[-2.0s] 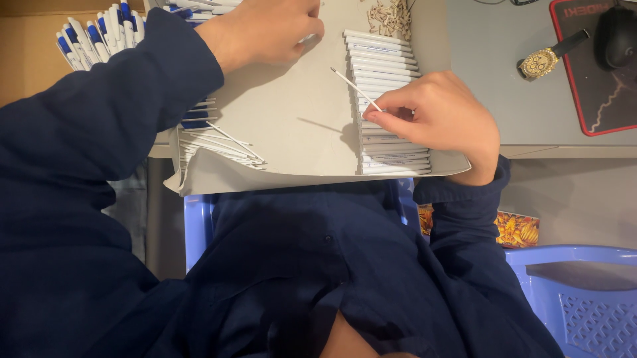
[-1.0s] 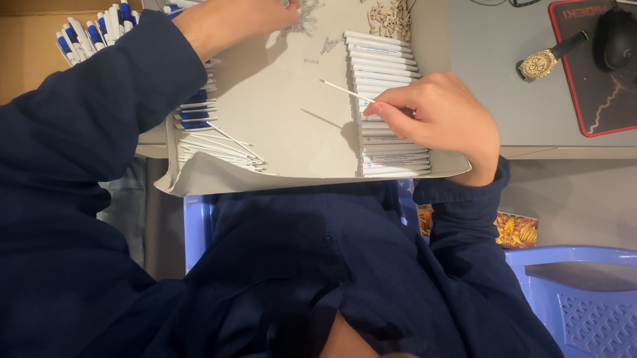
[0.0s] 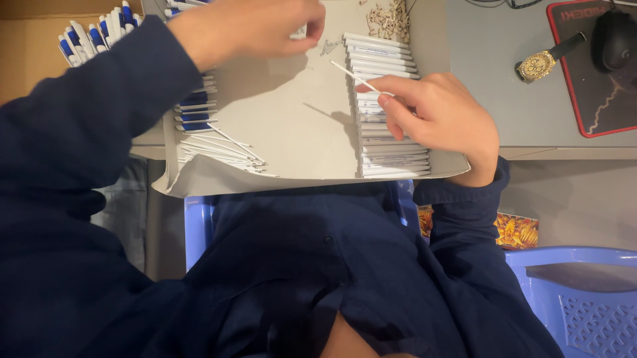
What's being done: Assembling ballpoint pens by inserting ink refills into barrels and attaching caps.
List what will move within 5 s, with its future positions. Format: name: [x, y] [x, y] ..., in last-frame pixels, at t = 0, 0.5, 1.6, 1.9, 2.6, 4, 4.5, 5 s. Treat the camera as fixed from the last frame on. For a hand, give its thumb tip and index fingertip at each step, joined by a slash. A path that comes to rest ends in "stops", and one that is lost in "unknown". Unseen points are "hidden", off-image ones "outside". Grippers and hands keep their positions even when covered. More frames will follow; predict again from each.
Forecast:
thin white ink refill: [366, 85] [365, 77] [373, 93] [375, 95] [371, 110] [370, 110] [370, 100] [374, 82]
small metal spring: hidden [322, 39] [350, 66] [361, 75] [346, 98] [343, 98] [350, 81] [348, 65]
left hand: [310, 39]/[309, 41] [309, 32]/[304, 34] [340, 65]/[344, 64] [353, 74]/[368, 73] [333, 31]/[338, 21] [344, 45]/[349, 35] unknown
right hand: [390, 96]/[361, 94] [387, 96]/[358, 87] [380, 100]/[381, 121] [378, 101]/[379, 123] [371, 114]/[381, 132] [372, 112]/[384, 133] [377, 106]/[388, 131] [384, 94]/[374, 108]

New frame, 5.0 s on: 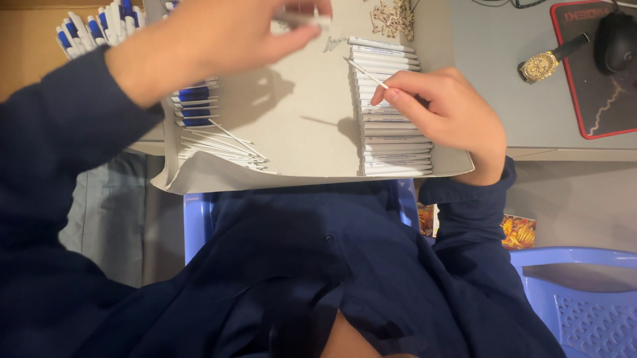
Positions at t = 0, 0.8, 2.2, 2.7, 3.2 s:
thin white ink refill: [377, 81] [371, 97] hidden hidden hidden
white pen barrel: hidden [303, 87] [317, 89] stops
small metal spring: [351, 63] [341, 92] hidden hidden hidden
right hand: [388, 93]/[377, 107] [376, 105]/[379, 114] unknown

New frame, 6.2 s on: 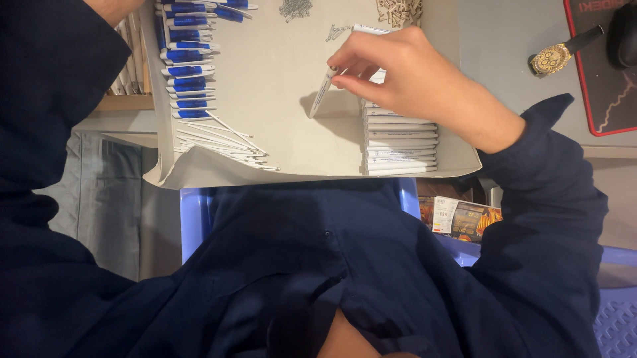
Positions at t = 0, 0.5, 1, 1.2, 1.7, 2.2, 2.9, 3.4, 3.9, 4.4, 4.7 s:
white pen barrel: [321, 93] [326, 94] [337, 79] [348, 58] [355, 59] [359, 62] [359, 67] [362, 77] [363, 84] [358, 83] [356, 83]
small beige click insert: [331, 72] [338, 76] [339, 57] [335, 41] [326, 50] [323, 55] hidden hidden hidden hidden hidden
blue pen cap with white clip: hidden hidden [301, 26] [299, 28] [305, 48] [304, 53] [302, 58] [303, 74] [306, 82] stops
right hand: [336, 81]/[339, 70] [336, 91]/[339, 74] [343, 72]/[330, 79] [344, 59]/[341, 54] [337, 59]/[332, 60] [340, 61]/[325, 58] [333, 74]/[324, 62] [332, 90]/[334, 62] [333, 92]/[347, 78] [332, 90]/[345, 80] [330, 87]/[343, 84]

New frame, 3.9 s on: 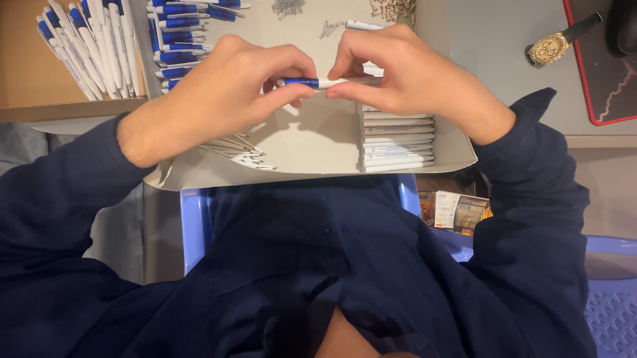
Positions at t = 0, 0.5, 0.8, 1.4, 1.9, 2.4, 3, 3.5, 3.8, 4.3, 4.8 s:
white pen barrel: [356, 84] [352, 83] [349, 83] [341, 74] [327, 100] [331, 100] [331, 98] [331, 94] stops
blue pen cap with white clip: [300, 84] [301, 83] [303, 85] [287, 72] [253, 100] [264, 106] [263, 103] [264, 98] stops
left hand: [309, 95]/[307, 79] [314, 95]/[316, 79] [318, 97]/[326, 83] [315, 79]/[308, 81] [273, 102]/[270, 102] [281, 107]/[279, 109] [283, 111]/[286, 98] [284, 109]/[286, 95] [273, 89]/[289, 88] [274, 95]/[287, 87] [277, 98]/[288, 87]
right hand: [327, 93]/[340, 79] [326, 91]/[339, 80] [324, 88]/[337, 85] [342, 74]/[337, 51] [373, 90]/[367, 77] [369, 103]/[369, 102] [367, 100]/[365, 108] [367, 98]/[364, 106] [367, 93]/[372, 108] [368, 92]/[376, 113] [368, 93]/[371, 110]

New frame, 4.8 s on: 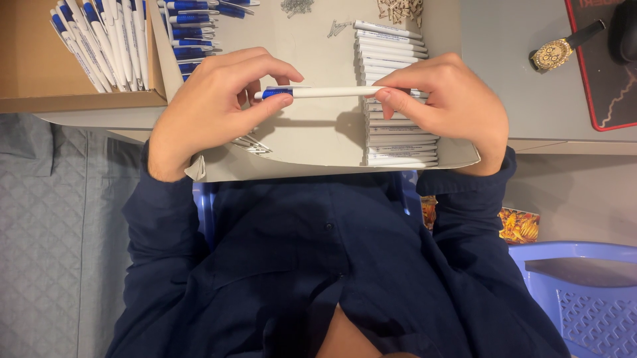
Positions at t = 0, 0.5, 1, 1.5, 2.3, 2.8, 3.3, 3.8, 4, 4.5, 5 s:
white pen barrel: [341, 92] [340, 93] [340, 95] [339, 95] [342, 96] [339, 89] [343, 85] [351, 81] [352, 82] [344, 73] [347, 62]
blue pen cap with white clip: [277, 93] [278, 96] [278, 98] [278, 99] [280, 101] [279, 90] [285, 79] [291, 76] [293, 80] [292, 73] [283, 63]
left hand: [287, 95]/[299, 85] [290, 101]/[298, 86] [291, 106]/[297, 88] [293, 107]/[297, 92] [294, 109]/[298, 99] [291, 92]/[301, 89] [299, 90]/[305, 76] [299, 80]/[311, 71] [301, 82]/[311, 73] [305, 76]/[308, 69] [294, 68]/[302, 59]
right hand: [377, 92]/[379, 110] [377, 92]/[381, 114] [379, 91]/[387, 117] [381, 90]/[393, 120] [379, 97]/[376, 99] [382, 89]/[381, 101] [383, 88]/[381, 106] [376, 89]/[380, 103] [377, 85]/[387, 103] [378, 72]/[387, 91] [378, 63]/[379, 72]

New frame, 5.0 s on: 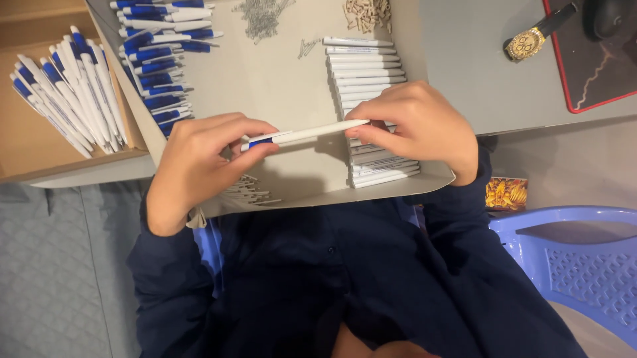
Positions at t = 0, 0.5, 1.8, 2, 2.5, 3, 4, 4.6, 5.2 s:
white pen barrel: [320, 130] [323, 133] [323, 132] [323, 132] [322, 134] [322, 133] [318, 139] [219, 132] [49, 67]
blue pen cap with white clip: [259, 142] [261, 141] [264, 143] [264, 143] [263, 144] [261, 142] [261, 145] [150, 113] [14, 25]
left hand: [271, 144]/[276, 136] [275, 149]/[276, 136] [273, 147]/[278, 140] [274, 149]/[280, 139] [272, 150]/[276, 139] [272, 149]/[276, 139] [273, 152]/[277, 139] [189, 123]/[184, 107] [29, 38]/[11, 52]
right hand: [351, 127]/[353, 133] [352, 134]/[357, 138] [355, 129]/[352, 133] [355, 129]/[354, 135] [355, 131]/[366, 145] [355, 130]/[359, 143] [352, 141]/[367, 152] [351, 145]/[350, 143] [349, 142]/[345, 144]

